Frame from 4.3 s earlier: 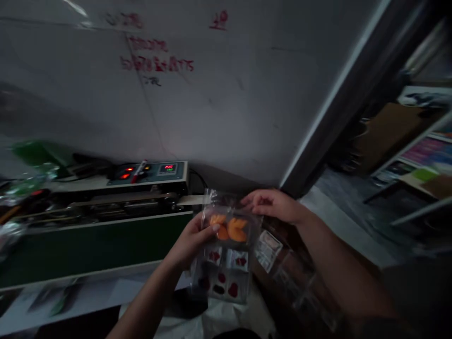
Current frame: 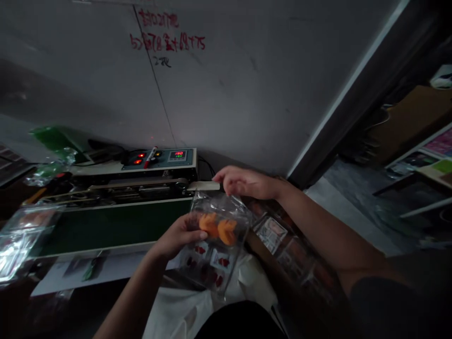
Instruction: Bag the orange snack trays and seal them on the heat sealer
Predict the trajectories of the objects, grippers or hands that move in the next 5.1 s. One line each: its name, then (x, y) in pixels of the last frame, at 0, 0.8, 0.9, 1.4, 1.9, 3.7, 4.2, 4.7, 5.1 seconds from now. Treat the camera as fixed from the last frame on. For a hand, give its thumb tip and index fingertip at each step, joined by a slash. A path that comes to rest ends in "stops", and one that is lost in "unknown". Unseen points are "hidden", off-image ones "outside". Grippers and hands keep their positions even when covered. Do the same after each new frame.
bagged orange snack tray: (213, 245) (202, 224) (203, 222) (207, 217) (202, 219) hidden hidden hidden (24, 226)
bagged orange snack tray: hidden hidden hidden hidden hidden (299, 252) (304, 221) (247, 230) (207, 229)
left hand: (209, 234)/(212, 223) (186, 207)/(186, 208) (185, 203)/(185, 206) (192, 195)/(190, 199) (192, 193)/(189, 197) unknown
right hand: (222, 192)/(224, 196) (215, 201)/(216, 194) (216, 202)/(224, 187) (222, 199)/(221, 187) (218, 197)/(219, 187) (300, 223)/(303, 223) (315, 223)/(321, 226) (250, 171)/(240, 173) (218, 192)/(216, 198)

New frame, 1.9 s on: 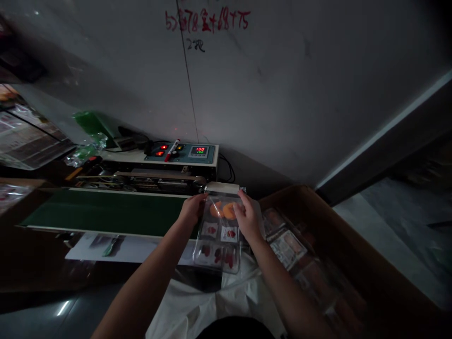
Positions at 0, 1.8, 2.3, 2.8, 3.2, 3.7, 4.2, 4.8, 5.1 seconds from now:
bagged orange snack tray: (220, 231) hidden hidden hidden (50, 210) hidden hidden hidden hidden
bagged orange snack tray: hidden (322, 281) (341, 252) (274, 259) (222, 239) (221, 235) (225, 232) (221, 237) (219, 238)
right hand: (236, 203)/(238, 191) (328, 247)/(330, 247) (358, 260)/(366, 266) (289, 188)/(271, 186) (239, 199)/(234, 204) (240, 212)/(235, 213) (240, 220)/(237, 217) (244, 219)/(248, 224) (246, 204)/(243, 207)

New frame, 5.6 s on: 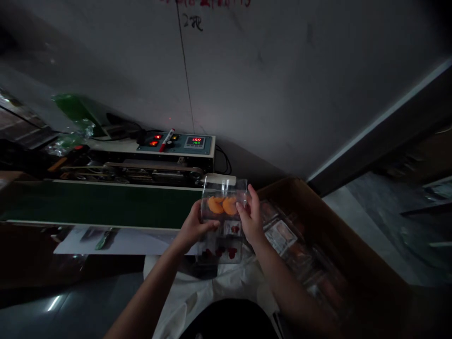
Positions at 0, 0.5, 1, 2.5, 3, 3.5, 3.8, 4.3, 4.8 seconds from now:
bagged orange snack tray: (222, 222) (222, 221) (218, 218) hidden hidden (23, 212) (23, 212) hidden hidden
bagged orange snack tray: hidden hidden hidden hidden (346, 221) (238, 233) (228, 247) (225, 223) (221, 221)
left hand: (218, 220)/(209, 201) (208, 189)/(205, 190) (205, 184)/(202, 186) unknown
right hand: (238, 204)/(246, 187) (237, 200)/(241, 186) (234, 196)/(237, 185) unknown

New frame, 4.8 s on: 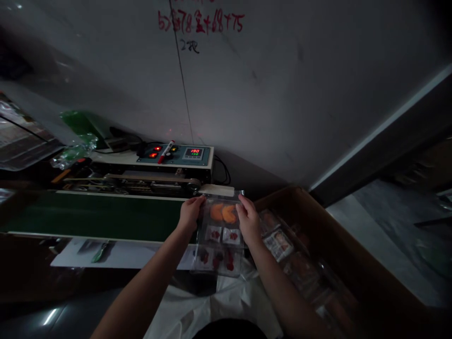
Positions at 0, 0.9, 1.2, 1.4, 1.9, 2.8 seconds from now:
bagged orange snack tray: (220, 234) (174, 228) (162, 212) stops
bagged orange snack tray: hidden hidden hidden hidden (338, 247) (221, 241)
right hand: (238, 206)/(237, 198) (227, 202)/(230, 193) (302, 227)/(294, 231) unknown

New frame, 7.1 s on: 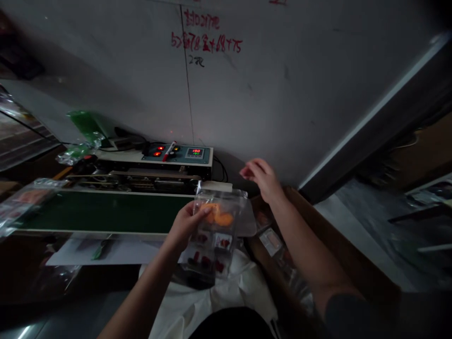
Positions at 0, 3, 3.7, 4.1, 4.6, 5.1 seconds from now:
bagged orange snack tray: (213, 237) hidden (73, 201) (73, 201) hidden hidden
bagged orange snack tray: hidden (296, 216) (227, 231) (215, 235) (218, 233) (217, 229)
right hand: (241, 168)/(238, 172) (322, 227)/(317, 222) (250, 200)/(244, 199) (255, 192)/(255, 192) (236, 211)/(236, 195) (236, 207)/(238, 194)

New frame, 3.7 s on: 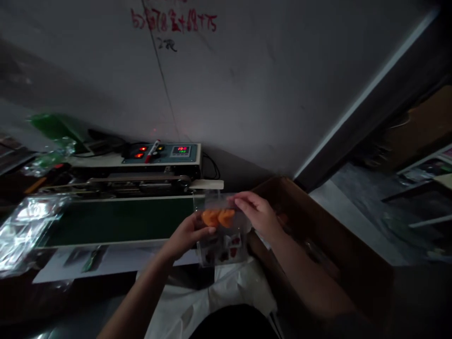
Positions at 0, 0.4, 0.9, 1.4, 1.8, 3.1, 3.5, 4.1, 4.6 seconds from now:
bagged orange snack tray: (221, 231) (210, 235) (213, 232) (212, 228) (208, 229) (136, 208) hidden hidden hidden
bagged orange snack tray: hidden hidden hidden hidden hidden (284, 246) (286, 249) (306, 205) (264, 209)
left hand: (215, 229)/(215, 216) (189, 210)/(192, 209) (187, 202)/(187, 203) (195, 190)/(193, 196) (194, 192)/(191, 195) unknown
right hand: (238, 200)/(233, 198) (244, 190)/(245, 189) (227, 210)/(226, 193) (228, 205)/(229, 191) (223, 204)/(225, 192) (294, 225)/(291, 224) (287, 219)/(290, 219) (321, 195)/(316, 201) (305, 183)/(295, 181)

